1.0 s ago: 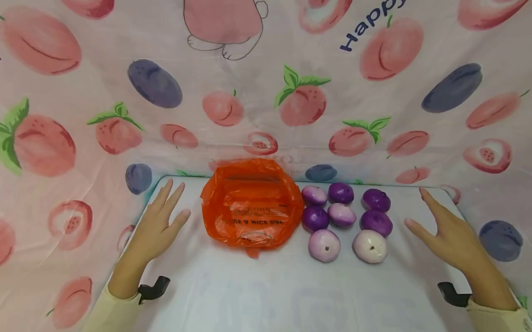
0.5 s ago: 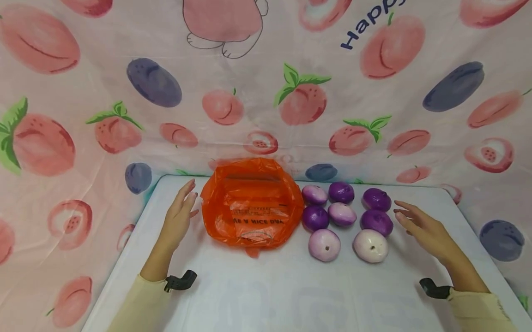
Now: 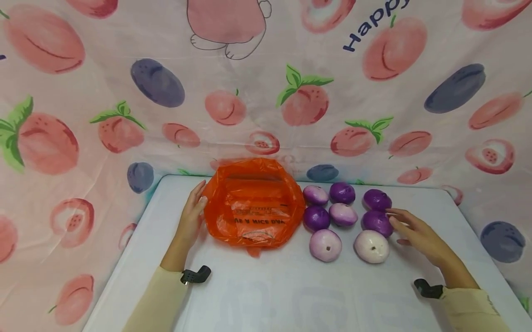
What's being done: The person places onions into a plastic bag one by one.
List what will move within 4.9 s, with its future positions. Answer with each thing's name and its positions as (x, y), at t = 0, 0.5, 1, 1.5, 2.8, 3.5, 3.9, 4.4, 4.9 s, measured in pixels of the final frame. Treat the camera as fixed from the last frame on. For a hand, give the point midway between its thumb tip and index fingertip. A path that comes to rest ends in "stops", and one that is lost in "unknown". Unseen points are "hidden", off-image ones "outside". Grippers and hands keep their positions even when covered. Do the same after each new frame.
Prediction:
purple onion: (377, 223) (378, 224) (380, 224) (383, 225) (349, 205) (285, 195) (255, 192) (245, 187) (240, 189)
right hand: (388, 215) (383, 219) (385, 219) (388, 220) (351, 198) (283, 189) (252, 186) (243, 180) (240, 185)

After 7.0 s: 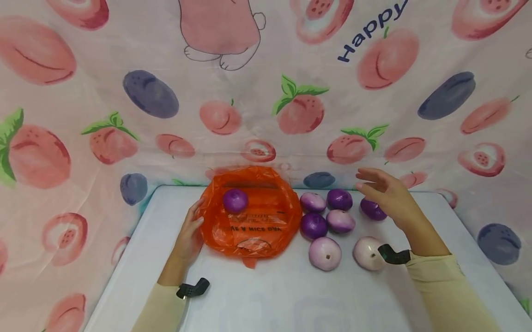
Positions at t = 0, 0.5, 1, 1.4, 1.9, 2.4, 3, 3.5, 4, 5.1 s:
dark purple onion: (373, 208) (373, 208) (373, 208) (373, 210) (373, 210) (374, 210) (374, 210) (375, 209) (374, 204) (312, 200)
right hand: (358, 177) (383, 189) (383, 200) (379, 204) (377, 206) (379, 205) (379, 205) (380, 205) (379, 201) (316, 195)

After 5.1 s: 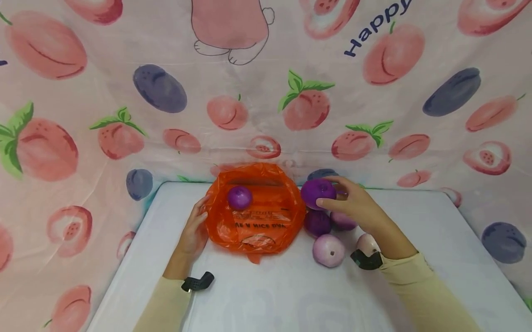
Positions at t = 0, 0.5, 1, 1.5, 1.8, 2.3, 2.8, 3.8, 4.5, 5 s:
dark purple onion: (318, 194) (292, 194) (268, 201) (257, 203) (255, 205) (246, 212) (240, 215) stops
right hand: (321, 190) (292, 188) (268, 195) (259, 197) (257, 200) (247, 206) (242, 210) (242, 208) (245, 209) (264, 209)

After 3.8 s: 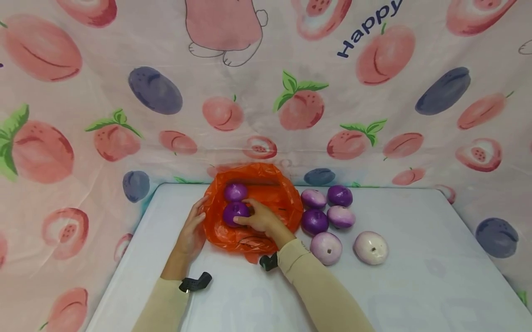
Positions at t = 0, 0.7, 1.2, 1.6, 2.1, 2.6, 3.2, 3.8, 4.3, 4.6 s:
white onion: (371, 247) (371, 247) (371, 247) (371, 247) (371, 247) (371, 247) (369, 247) (368, 243) (348, 224) (326, 217)
right hand: (240, 208) (242, 209) (261, 209) (323, 203) (373, 218) (377, 236) (373, 238) (373, 233) (355, 216) (334, 210)

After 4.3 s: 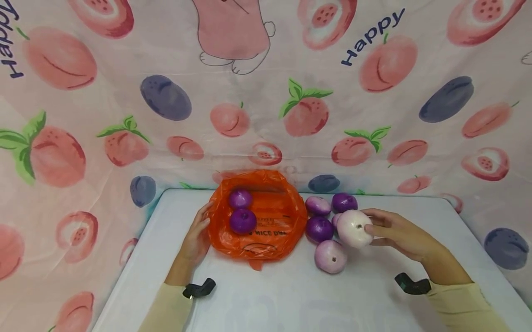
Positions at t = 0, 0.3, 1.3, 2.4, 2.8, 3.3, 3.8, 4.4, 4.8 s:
white onion: (355, 229) (333, 222) (275, 215) (253, 215) (244, 222) (243, 223) (242, 227) (241, 233) (241, 232)
right hand: (361, 222) (339, 215) (281, 206) (259, 207) (248, 215) (247, 217) (246, 221) (244, 226) (246, 226)

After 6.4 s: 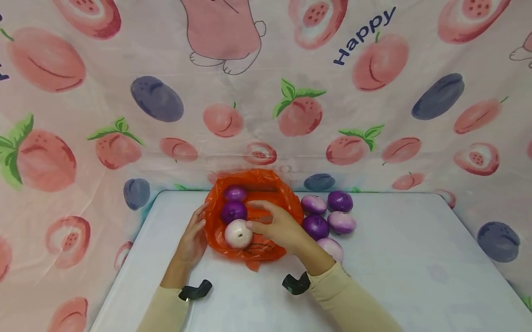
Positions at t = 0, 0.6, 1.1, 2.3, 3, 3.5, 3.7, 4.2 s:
right hand: (249, 214) (286, 201) (326, 196) (341, 216) (342, 217) (342, 218) (342, 218) (340, 213)

